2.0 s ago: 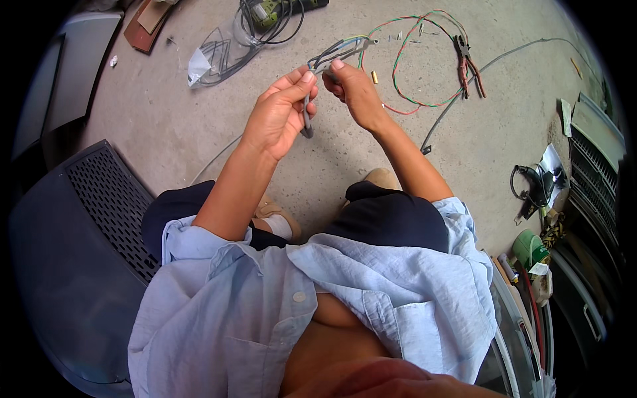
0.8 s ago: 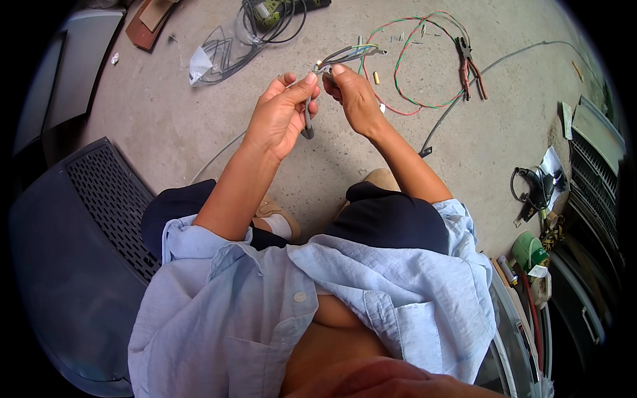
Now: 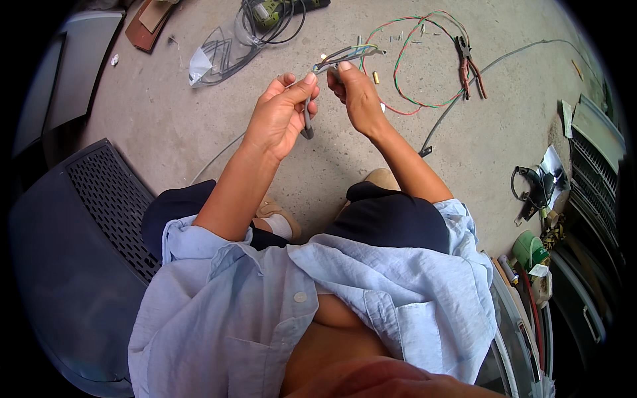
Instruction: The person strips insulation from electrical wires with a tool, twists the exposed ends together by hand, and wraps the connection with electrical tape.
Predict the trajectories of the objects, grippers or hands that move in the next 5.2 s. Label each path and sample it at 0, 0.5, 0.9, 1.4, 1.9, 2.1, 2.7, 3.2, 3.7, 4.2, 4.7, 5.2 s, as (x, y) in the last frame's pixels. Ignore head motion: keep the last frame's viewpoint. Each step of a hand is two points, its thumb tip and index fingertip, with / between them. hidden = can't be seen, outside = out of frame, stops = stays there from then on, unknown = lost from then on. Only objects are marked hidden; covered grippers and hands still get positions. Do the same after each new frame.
gray electrical cable with spliced wires: (323, 65) (322, 64) (322, 64) (322, 64) (323, 64) (323, 63) (322, 65) (322, 64) (322, 64) (322, 64) (332, 65) (337, 73)
green lighter: (335, 75) (338, 72) (345, 67) (348, 66) (347, 66) (343, 67) (336, 72) (330, 77) (334, 74) (348, 66) (389, 66) (387, 66)
right hand: (343, 63)/(330, 80) (346, 63)/(330, 77) (354, 60)/(334, 70) (358, 58)/(337, 71) (356, 59)/(336, 72) (353, 60)/(335, 71) (344, 64)/(330, 76) (336, 70)/(326, 79) (341, 67)/(328, 81) (357, 60)/(338, 71) (373, 49)/(351, 51) (361, 58)/(352, 70)

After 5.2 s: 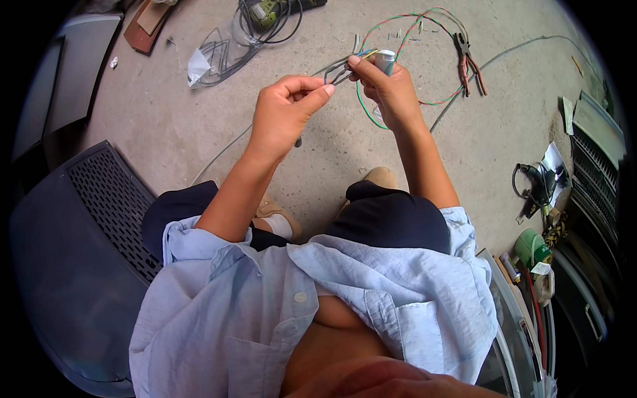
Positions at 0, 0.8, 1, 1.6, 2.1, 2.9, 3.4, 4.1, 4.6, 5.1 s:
gray electrical cable with spliced wires: (333, 72) (328, 72) (329, 72) (329, 66) (325, 64) (326, 66) (328, 68) (331, 71) (332, 77) (296, 52)
green lighter: (384, 64) (372, 72) (375, 73) (374, 69) (347, 82) (340, 75) (341, 75) (379, 69) (376, 72) (350, 113)
left hand: (331, 87)/(325, 84) (326, 85)/(321, 82) (326, 86)/(321, 84) (316, 80)/(320, 82) (313, 80)/(315, 76) (313, 81)/(317, 77) unknown
right hand: (358, 56)/(349, 68) (345, 63)/(337, 77) (346, 67)/(342, 78) (351, 67)/(342, 76) (352, 68)/(341, 93) (347, 64)/(336, 86) (348, 64)/(336, 86) (356, 60)/(341, 63) (350, 64)/(341, 74) (348, 115)/(353, 103)

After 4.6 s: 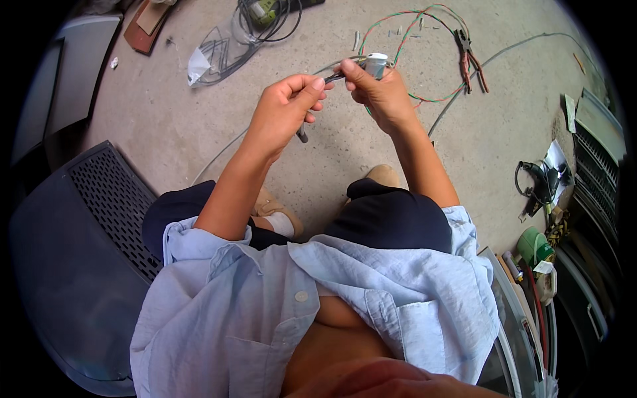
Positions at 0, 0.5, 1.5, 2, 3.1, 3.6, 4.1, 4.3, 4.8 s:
gray electrical cable with spliced wires: (331, 74) (295, 49) (242, 32) (219, 16) (229, 12) (228, 31) (230, 11) (228, 14) (237, 18)
green lighter: (375, 68) (350, 110) (349, 116) stops
left hand: (323, 78)/(329, 85) (278, 56)/(284, 66) (200, 52)/(235, 44) (186, 31)/(208, 16) (210, 24)/(205, 20) (208, 36)/(207, 28) (216, 15)/(235, 2) (211, 11)/outside (220, 23)/(231, 2)
right hand: (350, 60)/(341, 70) (349, 113)/(354, 100) (277, 26)/(275, 17) (241, 9)/outside (235, 6)/(253, 13) (236, 31)/(254, 47) (226, 14)/(238, 24) (225, 15)/(235, 28) (243, 29)/(259, 34)

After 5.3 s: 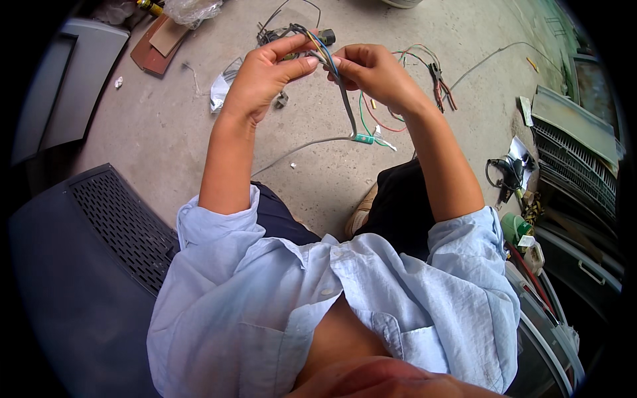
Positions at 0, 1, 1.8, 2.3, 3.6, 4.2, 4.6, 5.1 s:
gray electrical cable with spliced wires: (327, 58) (324, 64) (325, 56) (323, 59) (303, 47) (311, 42) (312, 46) (312, 52)
left hand: (315, 61)/(316, 38) (318, 66)/(317, 45) (317, 52)/(321, 39) (321, 52)/(312, 35) (296, 42)/(291, 29) (298, 40)/(295, 27) (299, 41)/(298, 29) (299, 45)/(297, 32)
right hand: (332, 60)/(329, 70) (326, 68)/(326, 66) (329, 58)/(332, 60) (328, 60)/(332, 58) (308, 56)/(305, 64) (322, 46)/(319, 54) (322, 52)/(321, 60) (322, 53)/(316, 65)

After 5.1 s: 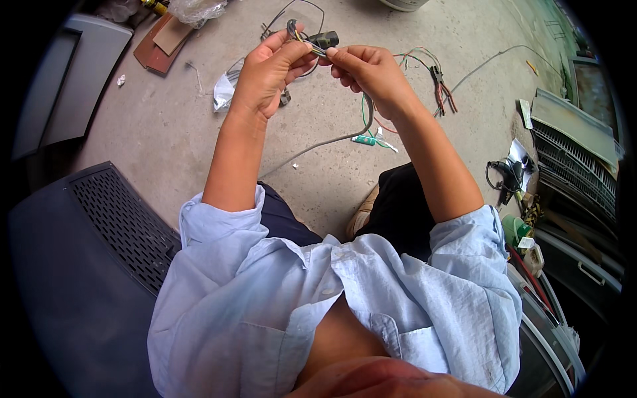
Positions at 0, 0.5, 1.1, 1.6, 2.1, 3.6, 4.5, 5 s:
gray electrical cable with spliced wires: (318, 52) (322, 50) (318, 54) (323, 48) (317, 47) (341, 54) (346, 39) (278, 104)
left hand: (307, 44)/(304, 31) (312, 47)/(309, 37) (311, 50)/(308, 35) (299, 37)/(305, 31) (296, 37)/(306, 37) (327, 40)/(333, 43) (258, 30)/(268, 31) (244, 21)/(262, 16)
right hand: (329, 52)/(322, 64) (332, 52)/(328, 65) (326, 57)/(324, 68) (342, 42)/(325, 54) (328, 58)/(329, 57) (341, 51)/(340, 66) (370, 50)/(362, 68) (303, 102)/(304, 117)

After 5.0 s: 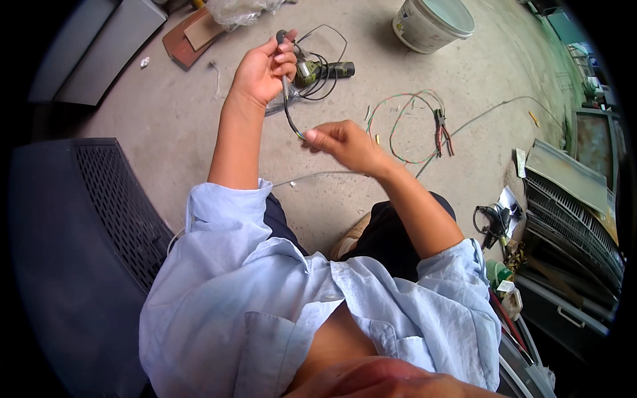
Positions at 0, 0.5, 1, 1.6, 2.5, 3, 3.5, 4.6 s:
gray electrical cable with spliced wires: (292, 121) (367, 75) (401, 12) (399, 51) (348, 111) (347, 99) (360, 94) (360, 107)
left hand: (276, 37)/(293, 36) (365, 54)/(384, 70) unknown
right hand: (315, 123)/(312, 138) (425, 13)/(400, 6) unknown

